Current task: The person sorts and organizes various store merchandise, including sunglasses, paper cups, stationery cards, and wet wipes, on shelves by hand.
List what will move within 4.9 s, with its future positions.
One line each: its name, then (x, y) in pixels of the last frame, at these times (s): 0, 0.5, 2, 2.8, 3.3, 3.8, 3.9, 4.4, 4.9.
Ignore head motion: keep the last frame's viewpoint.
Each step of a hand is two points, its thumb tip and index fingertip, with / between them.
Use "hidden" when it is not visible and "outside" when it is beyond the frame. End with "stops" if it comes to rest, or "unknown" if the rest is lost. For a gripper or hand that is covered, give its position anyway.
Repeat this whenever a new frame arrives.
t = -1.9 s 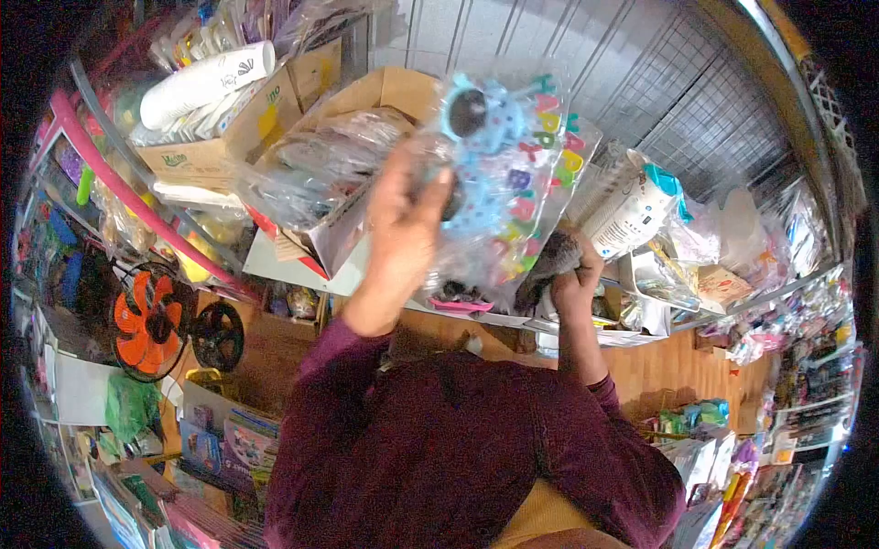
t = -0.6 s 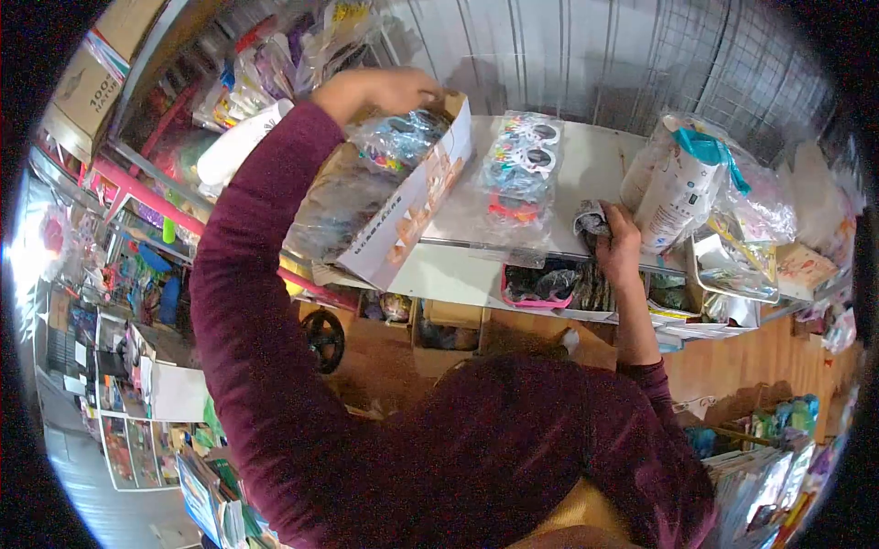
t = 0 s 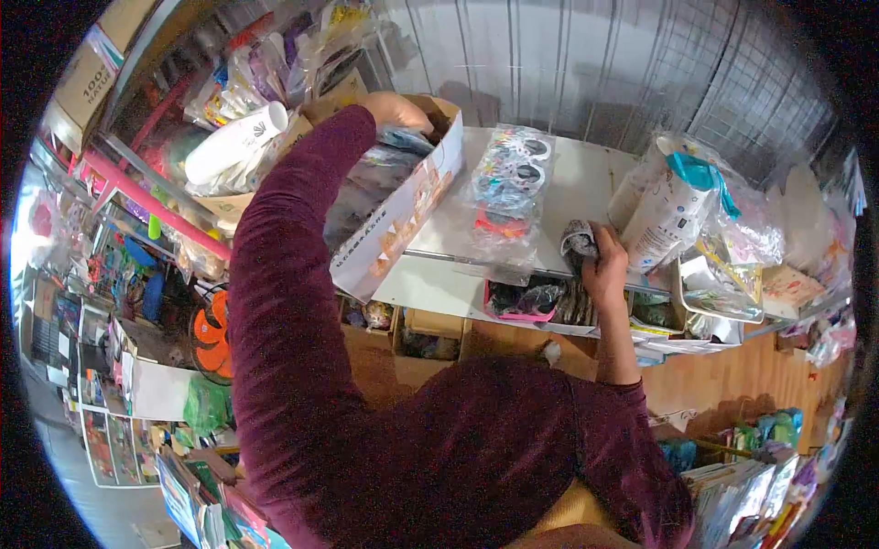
blue birthday sunglasses in plastic bag: (402, 140) (395, 151) (405, 115) stops
bagged blue and white birthday sunglasses: (512, 167) (512, 167) (512, 167) (516, 157) (491, 163) (486, 153) (484, 152) (494, 151) (518, 145)
gray cleaning cloth: (578, 243) (578, 241) (585, 241) (582, 240) (581, 239) (580, 238) (580, 239) (581, 241) (490, 249)
white and red cardboard box of packets: (385, 199) (386, 206) (358, 175) (361, 185) stops
left hand: (419, 128)/(412, 127) (412, 144)/(415, 135) (354, 225)/(318, 204) (541, 235)/(522, 172) (478, 173)/(474, 154) (457, 164)/(457, 157) (455, 162)/(457, 153) (442, 189)/(447, 165) (472, 221)/(479, 182)
right hand: (588, 256)/(589, 223) (593, 256)/(590, 225) (595, 255)/(594, 221) (592, 253)/(594, 223) (591, 254)/(593, 222) (593, 256)/(594, 224) (594, 256)/(595, 224) (591, 255)/(592, 225) (509, 253)/(485, 196)

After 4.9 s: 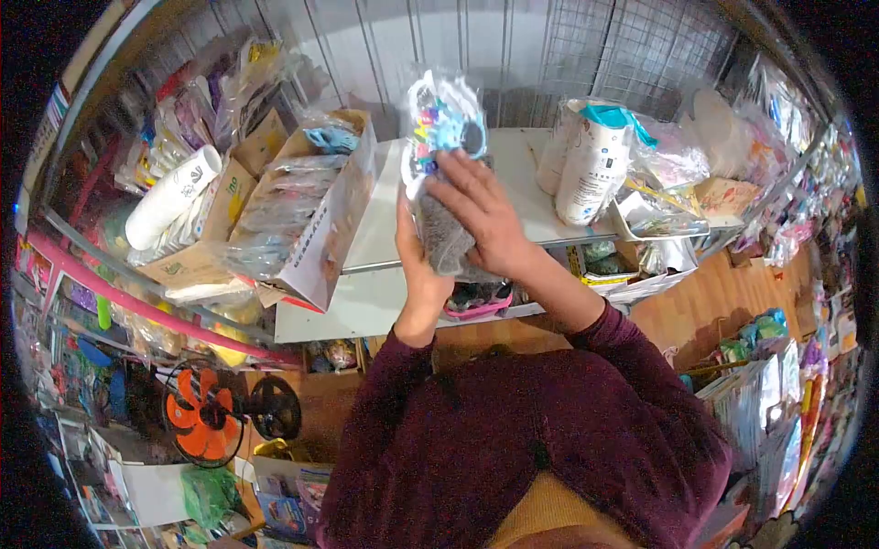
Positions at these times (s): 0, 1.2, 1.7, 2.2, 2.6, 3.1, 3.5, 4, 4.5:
bagged blue and white birthday sunglasses: (445, 137) (495, 232) (452, 182) (383, 33) (329, 77) (338, 72) (312, 72) (323, 98) (318, 134)
gray cleaning cloth: (446, 231) hidden hidden (444, 24) (364, 46) (370, 43) (347, 53) (353, 75) (311, 80)
left hand: (425, 207)/(420, 173) (439, 239)/(439, 218) (385, 223)/(376, 197) (383, 234)/(376, 226) (391, 241)/(386, 233) (394, 245)/(388, 237) stops
right hand: (463, 233)/(432, 180) (555, 183)/(531, 169) (460, 211)/(464, 172) (384, 39)/(395, 17) (330, 85)/(333, 63) (337, 83)/(344, 60) (315, 86)/(321, 56) (332, 112)/(335, 85) (299, 105)/(311, 88)

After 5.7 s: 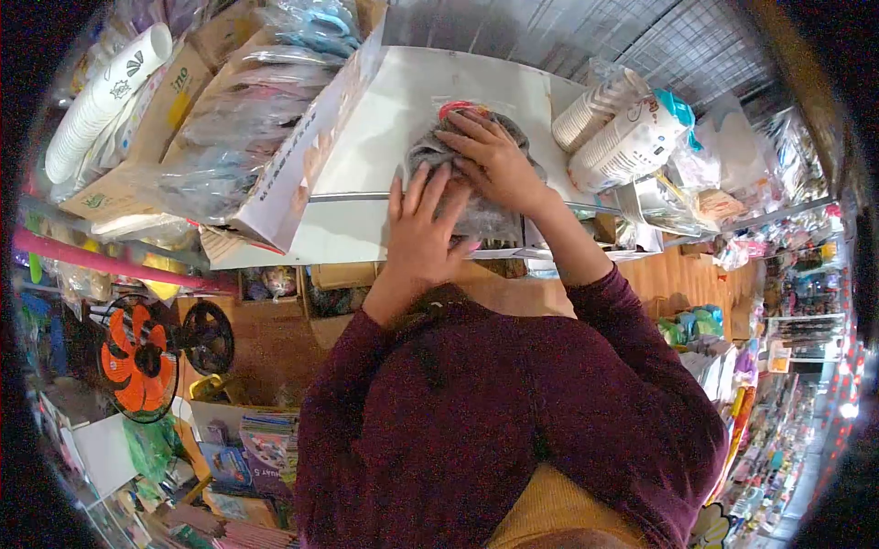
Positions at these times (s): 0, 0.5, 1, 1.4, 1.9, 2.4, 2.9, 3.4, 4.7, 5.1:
bagged red and white party sunglasses: (460, 137) (457, 140) (441, 143) (422, 166) (425, 150) (444, 120) outside outside outside outside
gray cleaning cloth: (460, 148) (464, 93) (544, 86) (438, 136) (486, 97) (490, 121) stops
left hand: (467, 230)/(466, 193) (446, 199)/(455, 179) (397, 177)/(409, 178) (402, 195)/(407, 189) (378, 195)/(384, 183) (418, 148)/(427, 116) (390, 140)/(386, 137) (392, 141)/(384, 145) (390, 147)/(382, 144) (396, 144)/(385, 142)
right hand: (460, 163)/(445, 131) (485, 100)/(471, 86) (534, 91)/(542, 53) (457, 138)/(451, 114) (501, 111)/(503, 93) (473, 158)/(454, 96) outside outside (298, 12)/outside (401, 39)/outside

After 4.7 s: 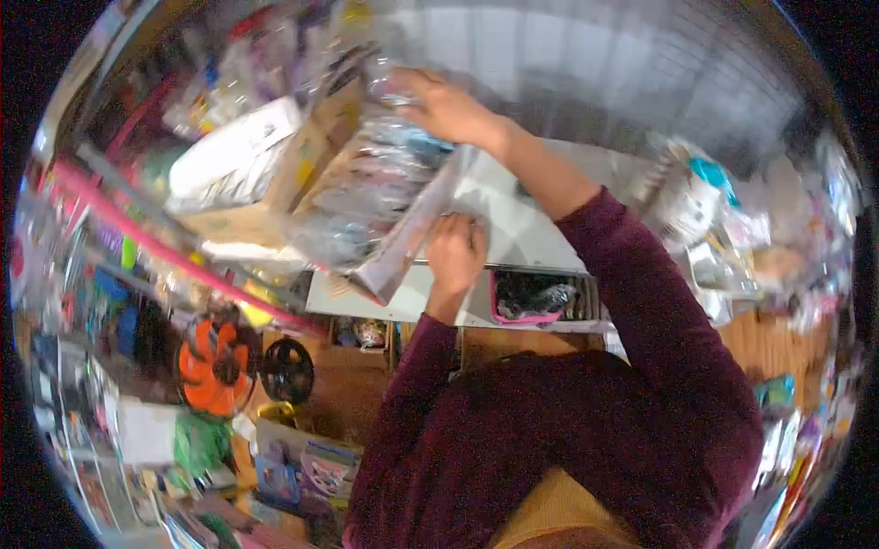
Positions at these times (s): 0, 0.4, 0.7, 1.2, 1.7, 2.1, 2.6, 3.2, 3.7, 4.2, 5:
bagged red and white party sunglasses: (389, 82) (414, 94) (419, 88) stops
pack of white paper cups with teal top: (691, 200) (691, 200) (691, 200) (691, 204) (674, 204) (668, 157) (398, 145) (299, 163) (346, 210) (351, 212) (371, 206)
right hand: (400, 110)/(389, 81) (477, 148)/(485, 106) (625, 222)/(648, 198) (655, 226)/(716, 226) (645, 236)/(703, 227) (625, 183)/(708, 165) (471, 150)/(469, 74) (380, 144)/(341, 78) (417, 182)/(345, 167) (421, 215)/(358, 170) (650, 175)/(662, 141)

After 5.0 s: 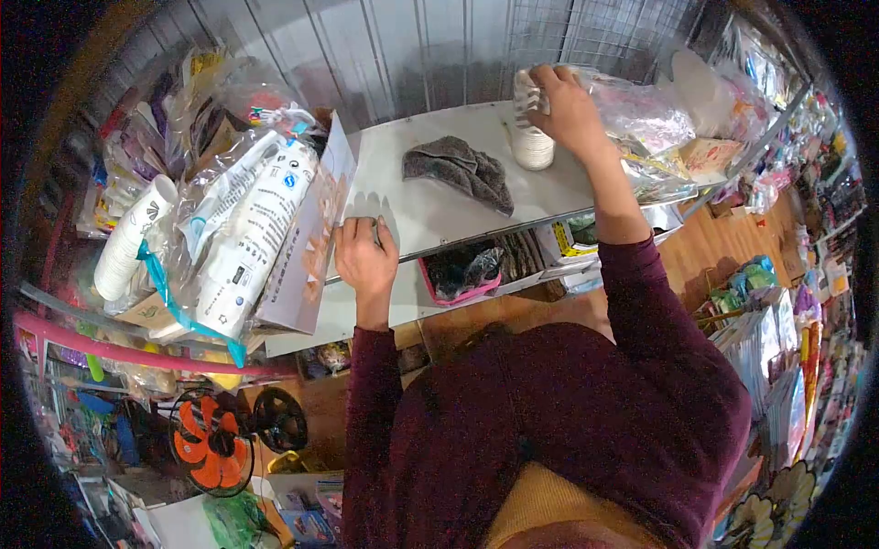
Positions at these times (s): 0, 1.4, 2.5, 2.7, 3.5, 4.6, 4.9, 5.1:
white and red cardboard box of packets: (282, 233) (282, 233) (282, 233) (282, 233) (282, 233) (281, 244) (309, 232) (321, 231)
stack of chevron-striped paper cups: (532, 121) (183, 250) (210, 208) (257, 141) (258, 161) stops
left hand: (379, 221)/(372, 223) (377, 225)/(370, 230) (383, 233)/(374, 226) (381, 229)/(373, 225) (381, 266)/(383, 256) (236, 331)/(240, 325) (242, 308)/(238, 299) (280, 289)/(283, 279)
right hand: (534, 111)/(535, 73) (211, 240)/(172, 253) (220, 205)/(201, 169) (273, 160)/(259, 115) (495, 180)/(501, 166) (498, 183)/(489, 159) stops

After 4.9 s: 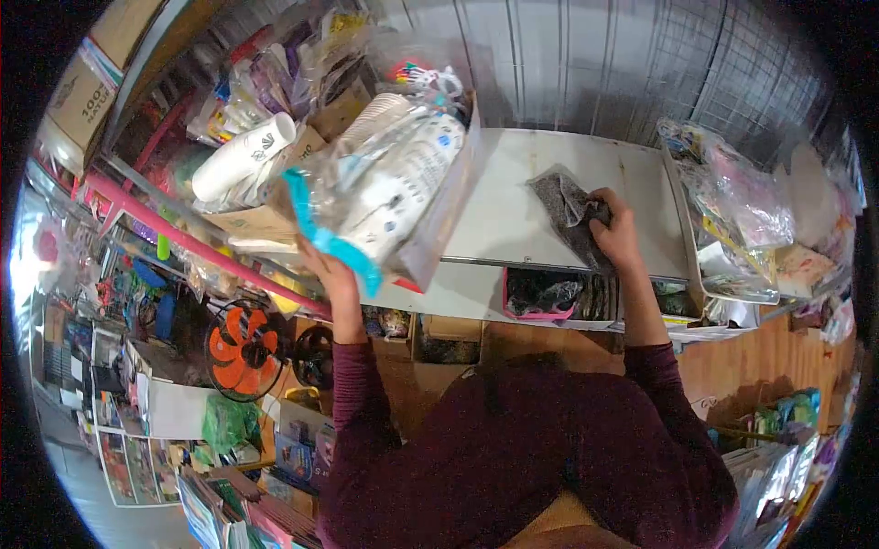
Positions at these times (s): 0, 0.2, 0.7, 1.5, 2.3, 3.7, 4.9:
gray cleaning cloth: (571, 211) (573, 212) (563, 257) (699, 325) (622, 321) (620, 344) (617, 340)
white and red cardboard box of packets: (409, 206) (419, 210) (488, 204) (644, 216) (634, 216) stops
bunch of red, green and white balloon sticks: hidden hidden (397, 173) (397, 173) (395, 170) (386, 108) (447, 122)
left hand: (324, 250)/(324, 241) (364, 247)/(371, 239) (441, 183)/(462, 188) (613, 159)/(616, 142) (419, 201)/(397, 181) (431, 114)/(427, 113) (489, 140)/(492, 135)
right hand: (598, 222)/(592, 199) (596, 222)/(592, 198) (571, 257)/(569, 220) (714, 346)/(722, 329) (633, 332)/(625, 314) (630, 359)/(622, 331) (628, 352)/(622, 328)

